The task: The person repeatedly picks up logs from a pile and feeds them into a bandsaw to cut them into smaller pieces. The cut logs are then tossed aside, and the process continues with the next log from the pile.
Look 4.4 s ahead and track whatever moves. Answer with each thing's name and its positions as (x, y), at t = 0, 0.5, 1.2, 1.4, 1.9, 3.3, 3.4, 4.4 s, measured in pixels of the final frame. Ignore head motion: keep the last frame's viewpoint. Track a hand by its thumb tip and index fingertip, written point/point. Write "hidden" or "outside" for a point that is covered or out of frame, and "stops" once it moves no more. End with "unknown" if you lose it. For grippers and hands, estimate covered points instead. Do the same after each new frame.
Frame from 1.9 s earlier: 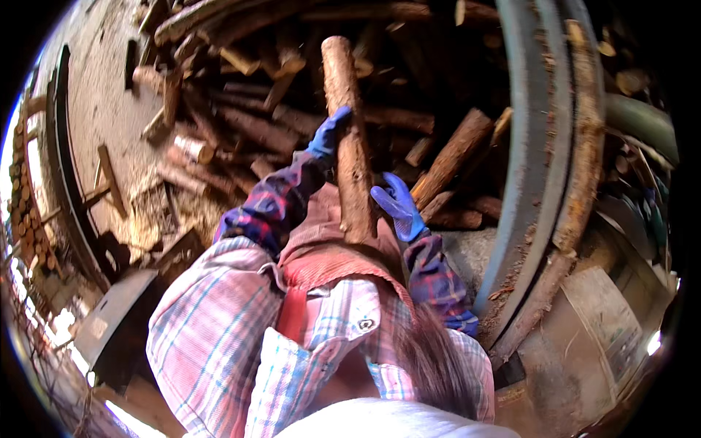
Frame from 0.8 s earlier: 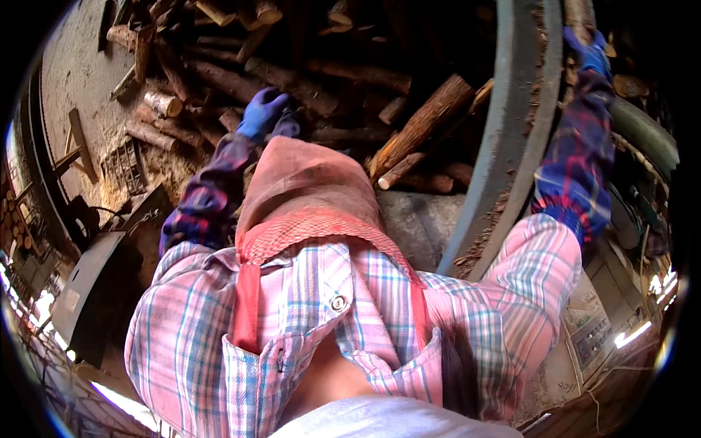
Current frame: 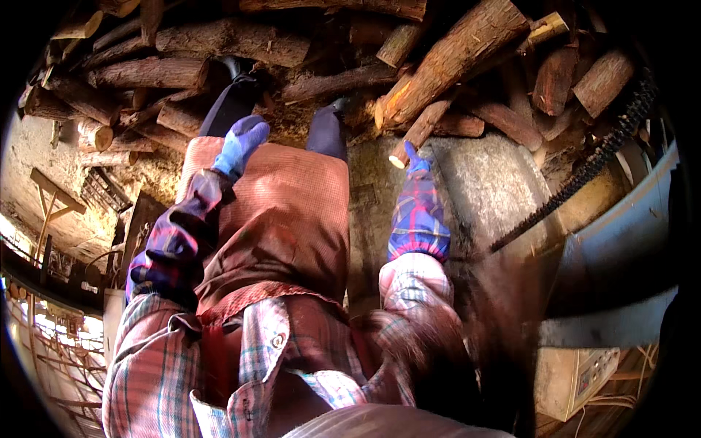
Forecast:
slim reddish-brown log: (421, 130) (410, 176) hidden hidden hidden hidden hidden hidden
smooth grey-green log: (399, 44) (399, 44) (399, 44) (399, 44) (399, 44) (399, 44) (399, 44) (389, 106)
left hand: (267, 128)/(266, 122) (287, 130)/(293, 126) unknown
right hand: (405, 139)/(416, 145) (392, 235)/(371, 220) (310, 422)/outside (346, 417)/(453, 423) (447, 389)/(599, 293) (316, 141)/(342, 119) (337, 112)/(359, 104) (385, 205)/(352, 192)

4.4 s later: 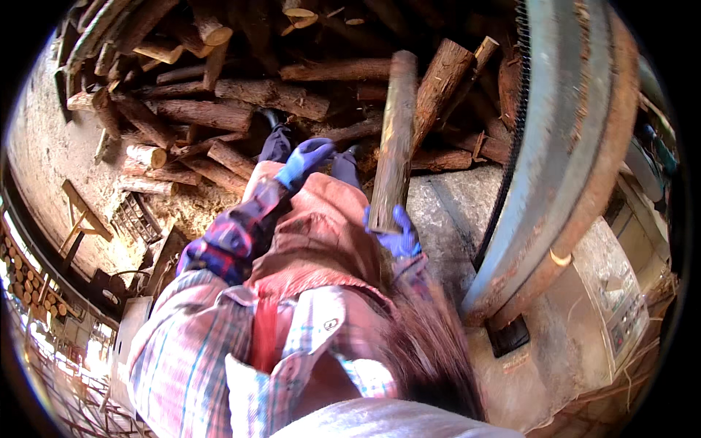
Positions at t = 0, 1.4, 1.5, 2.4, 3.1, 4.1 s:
smooth grey-green log: (394, 142) hidden hidden hidden (615, 173) (615, 173)
rough orange-brown log: (337, 70) (337, 70) (337, 70) (353, 77) (290, 124) hidden
left hand: (327, 146)/(332, 140) (270, 135)/(267, 127) (281, 126)/(278, 115) (325, 152)/(326, 149) (287, 171)/(286, 150) (275, 107)/(243, 64)

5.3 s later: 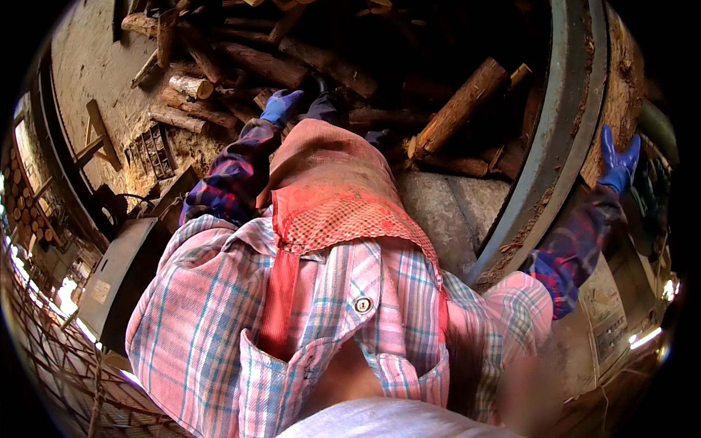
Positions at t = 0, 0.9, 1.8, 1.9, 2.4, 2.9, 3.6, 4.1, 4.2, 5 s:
rough orange-brown log: (620, 99) (613, 177) hidden hidden hidden hidden hidden hidden hidden hidden
thick log with stripped end: (459, 108) (459, 108) (467, 110) (451, 104) (407, 77) (462, 106) hidden hidden hidden hidden
thin crooked knotty log: (515, 80) (515, 80) (515, 80) (515, 80) (515, 80) (515, 80) (498, 102) (418, 93) (408, 92) (610, 181)
left hand: (298, 91)/(299, 96) (323, 100)/(322, 102) (417, 130)/(415, 130) (411, 115)/(412, 122) (311, 82)/(310, 81) (401, 63)/(401, 62) (388, 106)/(388, 101) (381, 96)/(380, 99) (366, 82)/(373, 85) (590, 176)/(590, 155)
right hand: (607, 130)/(635, 133) (433, 172)/(433, 172) (475, 137)/(466, 132) (470, 137)/(452, 133) (450, 95)/(447, 95) (454, 133)/(449, 133) (491, 123)/(506, 130) (385, 128)/(385, 129) (373, 137)/(377, 134) (603, 191)/(611, 173)

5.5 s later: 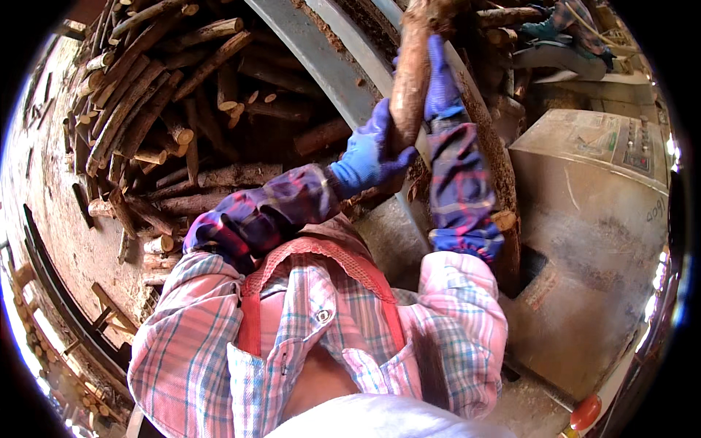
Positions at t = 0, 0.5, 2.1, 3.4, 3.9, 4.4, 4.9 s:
thin crooked knotty log: (413, 71) (425, 81) hidden hidden hidden hidden hidden
straight light brown log: hidden hidden (212, 121) (410, 105) stops
greenish log with branch stub: hidden hidden hidden hidden hidden (273, 82) (270, 162)
left hand: (410, 150)/(389, 102) (278, 166)/(270, 154) (196, 220)/(201, 217) (246, 198)/(244, 194) (233, 282)/(236, 285) (222, 246)/(224, 247) (262, 149)/(270, 146)
right hand: (432, 43)/(414, 41) (444, 130)/(464, 107) (219, 122)/(221, 124) (292, 121)/(300, 89) (255, 76)/(254, 55) (282, 79)/(288, 58) (285, 190)/(296, 164)

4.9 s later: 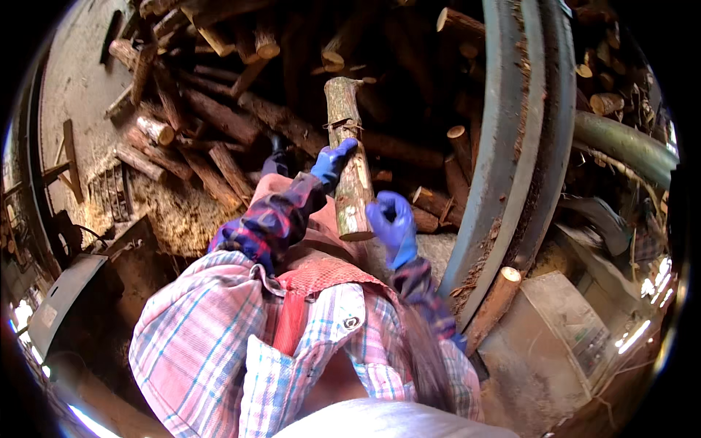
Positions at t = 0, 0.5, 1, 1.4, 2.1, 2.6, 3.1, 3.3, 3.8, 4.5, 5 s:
greenish log with branch stub: (348, 159) (584, 246) (549, 196) hidden hidden (502, 295) hidden hidden hidden hidden hidden
dark red rough log: hidden hidden hidden hidden (317, 96) (350, 103) (543, 138) (549, 150) hidden hidden hidden
slender brown log: (250, 77) (250, 77) (250, 77) (250, 77) (250, 77) (250, 77) (250, 77) (250, 77) (250, 77) (269, 82) (255, 120)
left hand: (348, 138)/(355, 140) (533, 197)/(538, 131) (269, 139)/(267, 140) (229, 176)/(233, 178) (224, 185)/(227, 187) (337, 77)/(354, 80) (418, 139)/(409, 107) (286, 143)/(272, 137) (232, 176)/(234, 180) (231, 160)/(236, 163) (262, 130)/(268, 133)
right hand: (360, 214)/(381, 191) (549, 214)/(576, 200) (516, 226)/(555, 217) (294, 98)/(311, 90) (306, 99)/(307, 105) (352, 145)/(369, 125) (529, 191)/(564, 184) (526, 194)/(556, 185) (287, 80)/(301, 70) (327, 44)/(334, 45) (274, 120)/(264, 129)

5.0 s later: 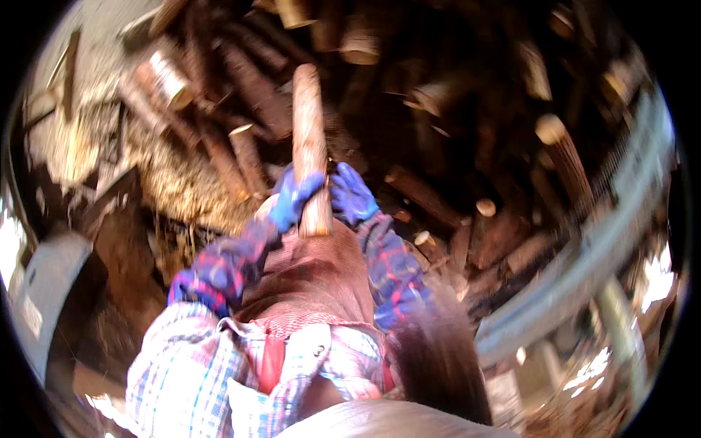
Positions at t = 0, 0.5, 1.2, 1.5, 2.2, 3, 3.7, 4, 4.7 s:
slender brown log: (310, 148) (563, 386) (544, 337) hidden hidden hidden hidden hidden hidden
pale brown log: hidden hidden hidden (351, 89) (358, 125) (583, 330) (530, 271) hidden hidden
thick dark rough-barked log: (320, 123) (320, 123) (320, 123) (320, 123) (320, 123) (320, 123) (320, 123) (320, 123) (333, 144)
left hand: (322, 182)/(325, 177) (477, 314)/(484, 281) (320, 184)/(317, 182) (238, 205)/(236, 213) (258, 180)/(259, 178) (566, 350)/(593, 304) (282, 169)/(279, 171) (306, 154)/(309, 154) (310, 134)/(317, 141)
right hand: (338, 166)/(319, 168) (575, 363)/(592, 347) (417, 206)/(439, 181) (347, 112)/(363, 108) (365, 137)/(357, 135) (574, 330)/(592, 311) (421, 209)/(438, 195) (368, 233)/(369, 229) (375, 183)/(365, 173)

